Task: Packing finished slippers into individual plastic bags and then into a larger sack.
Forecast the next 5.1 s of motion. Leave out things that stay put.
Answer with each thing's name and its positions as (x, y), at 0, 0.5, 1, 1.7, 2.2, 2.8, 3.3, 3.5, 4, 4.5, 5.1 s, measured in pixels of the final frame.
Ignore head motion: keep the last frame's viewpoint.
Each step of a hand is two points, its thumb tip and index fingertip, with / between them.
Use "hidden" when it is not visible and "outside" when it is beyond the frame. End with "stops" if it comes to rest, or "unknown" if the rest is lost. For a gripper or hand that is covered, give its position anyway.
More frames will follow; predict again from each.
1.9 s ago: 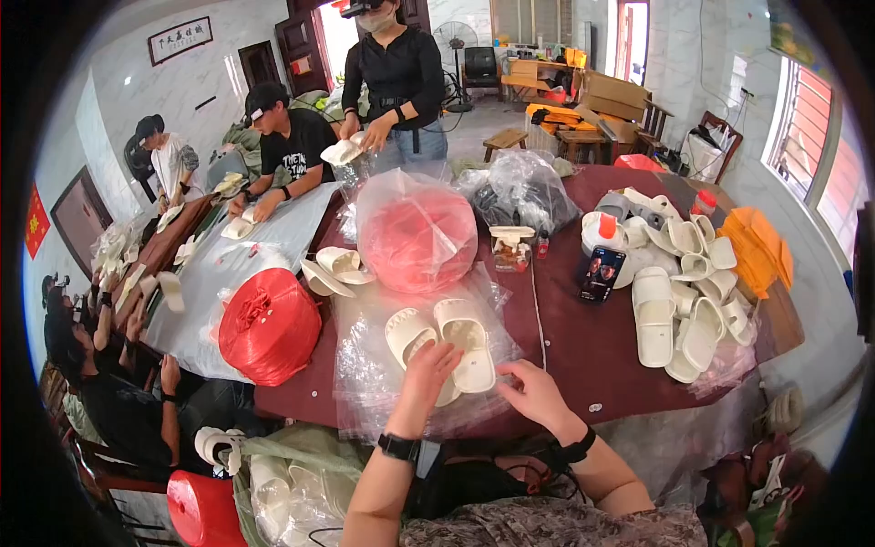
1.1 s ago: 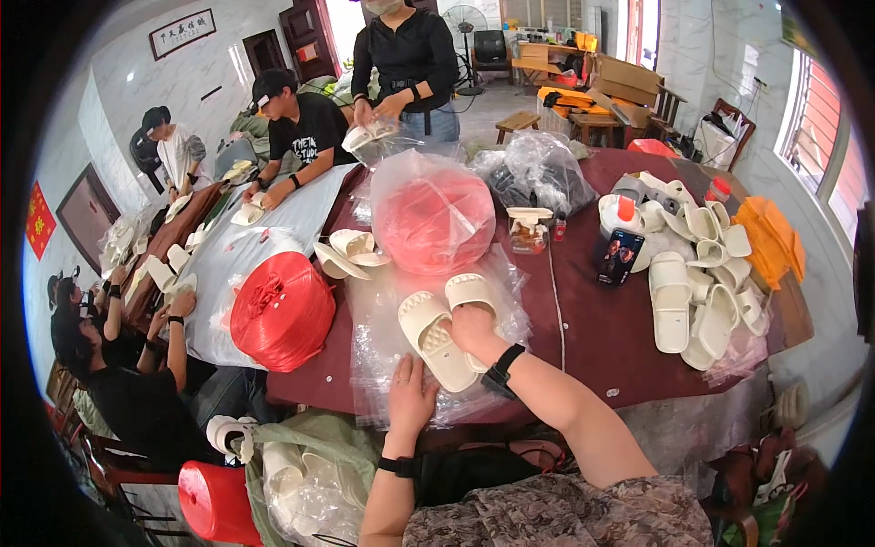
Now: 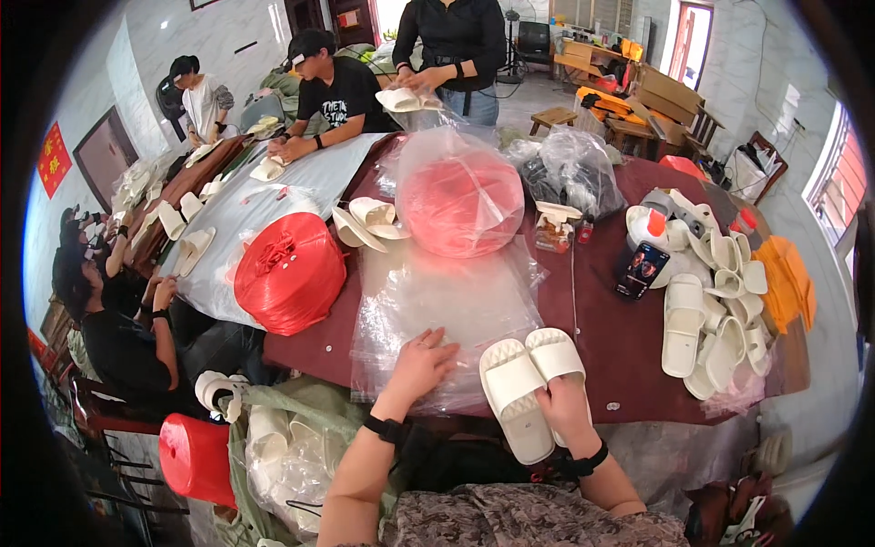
cream slipper: (515, 398) (517, 400) (464, 411) (447, 414) (491, 394) (478, 387) (460, 374) (448, 367) (426, 333) (417, 330) (417, 330)
cream slipper: (558, 372) (558, 371) (491, 365) (466, 365) (525, 358) (514, 353) (502, 342) (493, 344) (469, 308) (461, 317) (461, 317)
clear plastic bag: (444, 328) (444, 328) (449, 323) (445, 323) (445, 328) (448, 327) (451, 327) (460, 339) (451, 343) stops
left hand: (451, 367)/(456, 346) (447, 354)/(450, 342) (444, 334)/(442, 331) (459, 363)/(460, 340) (443, 350)/(443, 333) (433, 330)/(436, 325) (474, 358)/(482, 352) (480, 393)/(488, 386) (442, 425)/(461, 415) (393, 423)/(406, 393) (390, 413)/(394, 415)
right hand: (537, 387)/(547, 388) (540, 391)/(550, 389) (491, 399)/(497, 389) (471, 395)/(470, 385) (509, 379)/(520, 377) (496, 373)/(509, 372) (477, 356)/(489, 358) (471, 368)/(478, 363) (435, 327)/(455, 318) (550, 374)/(544, 363) (523, 377)/(523, 379)

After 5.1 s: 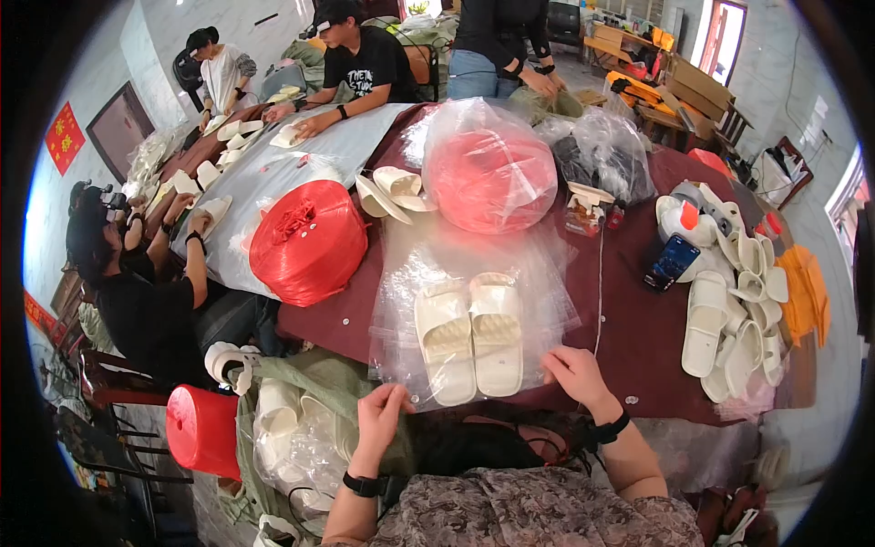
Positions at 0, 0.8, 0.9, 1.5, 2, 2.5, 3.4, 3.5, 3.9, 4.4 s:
cream slipper: (446, 342) (449, 385) (473, 387) (266, 403) (295, 435) (302, 413) hidden hidden hidden hidden
cream slipper: (496, 334) (499, 374) (522, 369) (332, 357) (333, 460) (279, 428) hidden hidden hidden hidden
clear plastic bag: (472, 328) (472, 366) (492, 370) (311, 391) (313, 454) (296, 436) hidden hidden hidden hidden
green woven sack: (312, 440) (312, 440) (312, 440) (312, 440) (304, 456) (300, 453) (345, 430) stops
left hand: (405, 393)/(410, 394) (423, 410)/(441, 406) (473, 422)/(474, 419) (324, 450)/(310, 431) (305, 463)/(297, 447) (332, 425)/(323, 425) (448, 304)/(406, 238) (447, 219)/(409, 203) (409, 213)/(397, 208) (371, 240)/(373, 228)
right hand: (545, 363)/(544, 365) (545, 396)/(544, 387) (553, 402)/(547, 396) (394, 432)/(373, 407) (386, 434)/(374, 434) (387, 458)/(385, 463) (446, 373)/(443, 345) (459, 376)/(459, 344) (466, 384)/(470, 349) (460, 391)/(461, 353)

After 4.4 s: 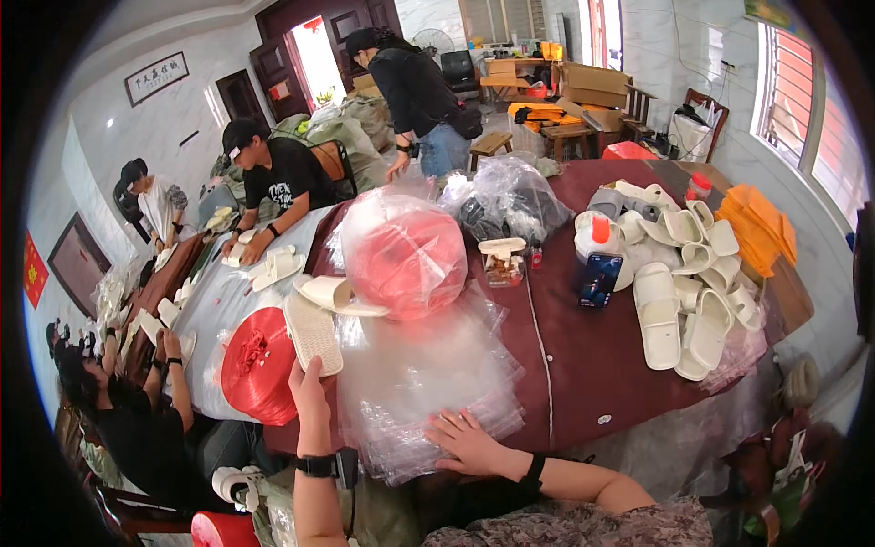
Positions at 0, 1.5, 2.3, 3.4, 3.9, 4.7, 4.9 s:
cream slipper: (313, 332) (457, 404) (459, 407) (418, 414) (428, 405) (438, 406) (445, 412)
cream slipper: (336, 295) (484, 351) (477, 348) (462, 399) (479, 388) (480, 372) (480, 373)
left hand: (314, 358)/(315, 345) (463, 426)/(419, 391) (468, 427)/(439, 392) (431, 433)/(399, 407) (441, 427)/(400, 408) (396, 424)/(378, 401) (404, 431)/(391, 405)
right hand: (440, 463)/(428, 431) (497, 400)/(505, 371) (518, 386)/(509, 362) (477, 424)/(480, 399) (460, 414)/(469, 393) (449, 393)/(463, 384) (456, 395)/(466, 387)

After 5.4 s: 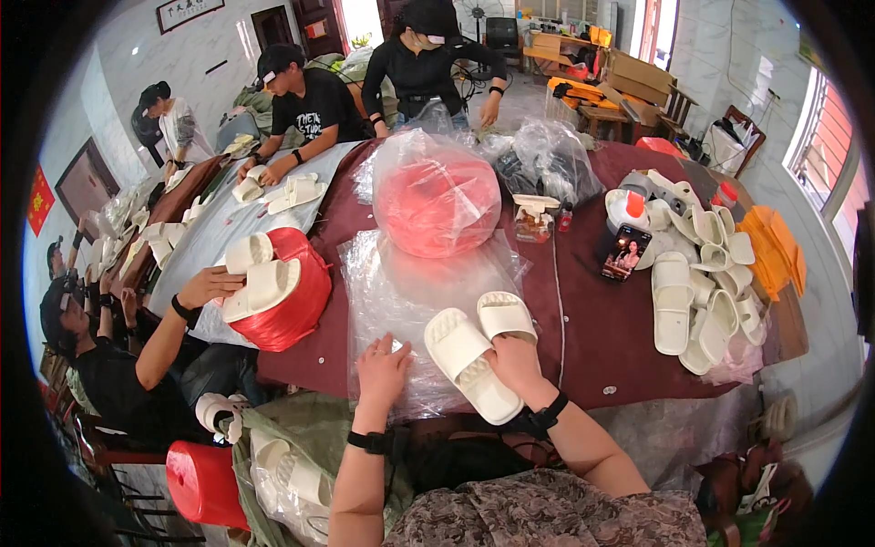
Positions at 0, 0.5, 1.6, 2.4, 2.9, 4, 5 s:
cream slipper: (470, 364) (532, 354) (483, 434) (460, 377) (438, 354) (421, 332) (404, 335)
cream slipper: (509, 330) (566, 337) (502, 384) (496, 348) (480, 327) (464, 306) (454, 323)
clear plastic bag: (431, 323) (433, 327) (434, 324) (443, 330) (448, 342) (452, 352) (443, 350)
left hand: (409, 359)/(408, 342) (459, 399)/(452, 376) (434, 356)/(433, 353) (449, 359)/(457, 347) (465, 407)/(479, 394) (496, 419)/(528, 391) (413, 438)/(401, 398)
right hand: (485, 351)/(495, 348) (563, 350)/(560, 347) (510, 423)/(516, 412) (460, 360)/(471, 356) (448, 347)/(458, 349) (432, 322)/(443, 320) (440, 371)/(449, 333)

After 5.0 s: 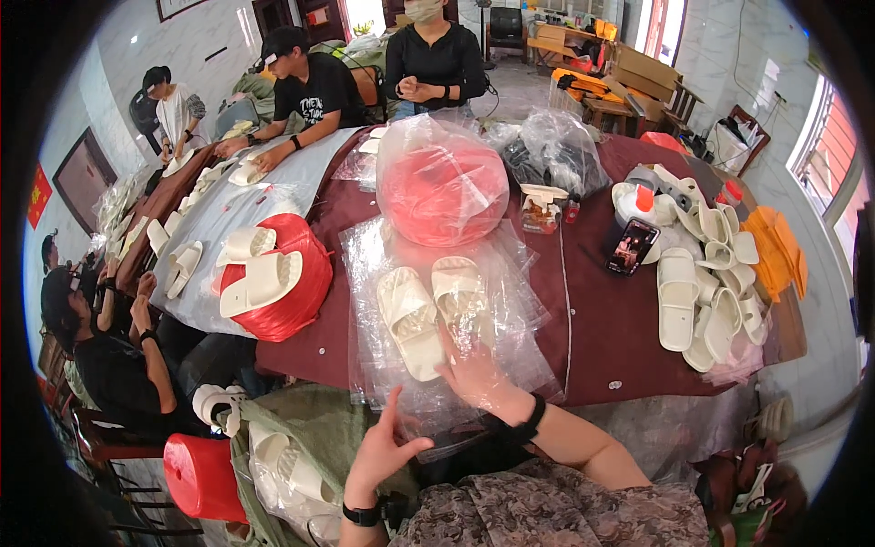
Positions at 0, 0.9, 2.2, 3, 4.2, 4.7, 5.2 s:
cream slipper: (412, 321) (412, 321) (412, 321) (409, 375) (395, 393) (365, 386) (171, 500)
cream slipper: (462, 306) (462, 306) (478, 335) (470, 353) (483, 368) (449, 361) (231, 434)
clear plastic bag: (448, 342) (445, 353) (446, 339) (445, 358) (447, 386) (412, 387) (228, 463)
left hand: (416, 432)/(403, 391) (399, 422)/(396, 409) (400, 394)/(399, 400) (410, 417)/(412, 414) (427, 452)/(431, 426) (430, 449)/(424, 425) (266, 524)/(243, 512)
right hand: (443, 363)/(453, 324) (538, 393)/(537, 379) (486, 378)/(488, 357) (489, 385)/(497, 366) (505, 409)/(493, 385) (468, 410)/(466, 381) (378, 431)/(354, 409)

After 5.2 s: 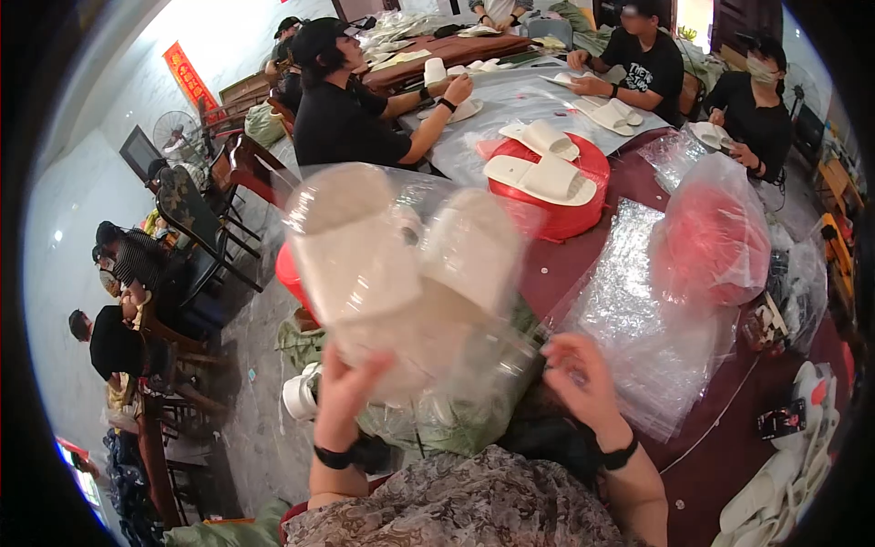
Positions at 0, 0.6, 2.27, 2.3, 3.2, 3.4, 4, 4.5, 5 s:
cream slipper: (355, 267) (428, 323) hidden hidden hidden hidden hidden hidden hidden
cream slipper: (465, 267) (460, 359) hidden hidden hidden hidden hidden hidden hidden
cream slipper: (541, 179) (541, 179) (541, 173) (539, 170) (567, 230) (614, 289) (661, 360) (673, 368) (680, 361)
cream slipper: (540, 138) (540, 138) (553, 139) (552, 137) (583, 171) (648, 228) (660, 307) (650, 336) (649, 334)
clear plastic bag: (407, 280) (432, 347) hidden hidden hidden hidden hidden hidden hidden
green woven sack: (431, 397) (446, 348) (594, 381) stops
left hand: (382, 352)/(368, 324) (438, 348)/(425, 343) (570, 175)/(534, 108) (568, 169)/(530, 105) (573, 186)/(561, 193) (630, 240)/(620, 245) (646, 327)/(646, 310) (624, 402)/(626, 385) (616, 385)/(624, 359)
right hand: (554, 371)/(555, 338) (523, 371)/(526, 358) (622, 406)/(657, 388) (621, 406)/(656, 388) (639, 393)/(667, 378) (640, 389)/(669, 375) (656, 378)/(662, 383) (682, 382)/(683, 390) (650, 344)/(664, 358)

